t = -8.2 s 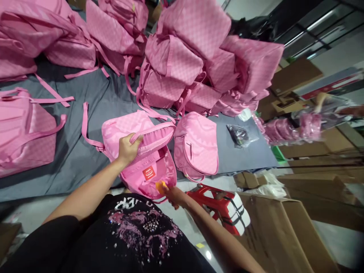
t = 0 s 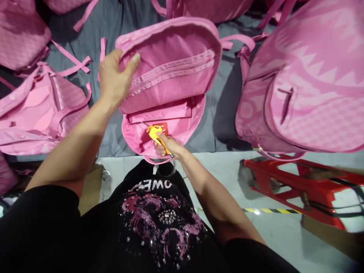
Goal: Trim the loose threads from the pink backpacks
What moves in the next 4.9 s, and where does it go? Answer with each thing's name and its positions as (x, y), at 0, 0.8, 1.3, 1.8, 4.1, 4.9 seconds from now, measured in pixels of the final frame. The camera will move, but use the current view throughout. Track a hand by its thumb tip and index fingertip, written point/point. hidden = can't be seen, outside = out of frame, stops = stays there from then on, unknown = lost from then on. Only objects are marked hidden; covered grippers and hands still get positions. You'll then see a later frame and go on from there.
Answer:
yellow air blow gun: (158, 136) (217, 118) (227, 126) (245, 142) hidden (145, 126)
pink patterned backpack: (168, 87) (164, 85) (168, 86) (179, 86) outside outside
pink patterned backpack: (40, 114) (40, 114) (40, 114) (40, 114) (91, 114) (117, 117)
left hand: (136, 59)/(125, 72) (138, 60)/(125, 72) (134, 54)/(122, 63) (130, 55)/(118, 70) (113, 95)/(100, 82) (96, 126)/(117, 128)
right hand: (160, 128)/(159, 142) (209, 123)/(231, 128) (227, 124)/(247, 136) (257, 143)/(248, 159) unknown

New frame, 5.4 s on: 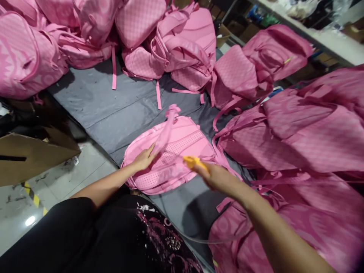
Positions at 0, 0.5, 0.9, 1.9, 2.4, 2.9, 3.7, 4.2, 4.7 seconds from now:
yellow air blow gun: (195, 163) (220, 186) (207, 217) (175, 215) (173, 210) (177, 210) (162, 226) (158, 217) (172, 219)
pink patterned backpack: (169, 157) (173, 158) (183, 164) (186, 164) (184, 166) (184, 163) (189, 163) (186, 160) (290, 243)
left hand: (154, 150)/(154, 147) (161, 186)/(168, 171) (163, 167)/(163, 168) (147, 150)/(149, 154) (151, 149)/(156, 156) (152, 150)/(162, 159) (160, 153)/(165, 162) (161, 189)/(178, 187) (204, 194)/(201, 168)
right hand: (193, 160)/(196, 167) (224, 190)/(225, 194) (216, 218)/(213, 220) (174, 220)/(176, 226) (170, 213)/(172, 218) (173, 214)/(175, 217) (160, 239)/(158, 241) (157, 227)/(156, 229) (167, 226)/(169, 223)

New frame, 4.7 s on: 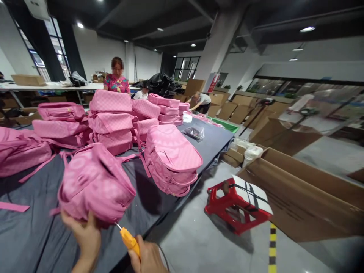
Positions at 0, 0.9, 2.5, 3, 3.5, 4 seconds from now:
yellow air blow gun: (130, 241) (173, 250) hidden (144, 207) (133, 217) (121, 228)
pink patterned backpack: (96, 186) (113, 197) (89, 211) (82, 217) (85, 221) (99, 210)
left hand: (99, 207)/(81, 201) (104, 188)/(103, 196) (90, 194)/(88, 204) (74, 200)/(70, 213) (91, 196)/(84, 209) (99, 194)/(92, 203)
right hand: (130, 251)/(134, 245) (172, 250)/(169, 251) unknown

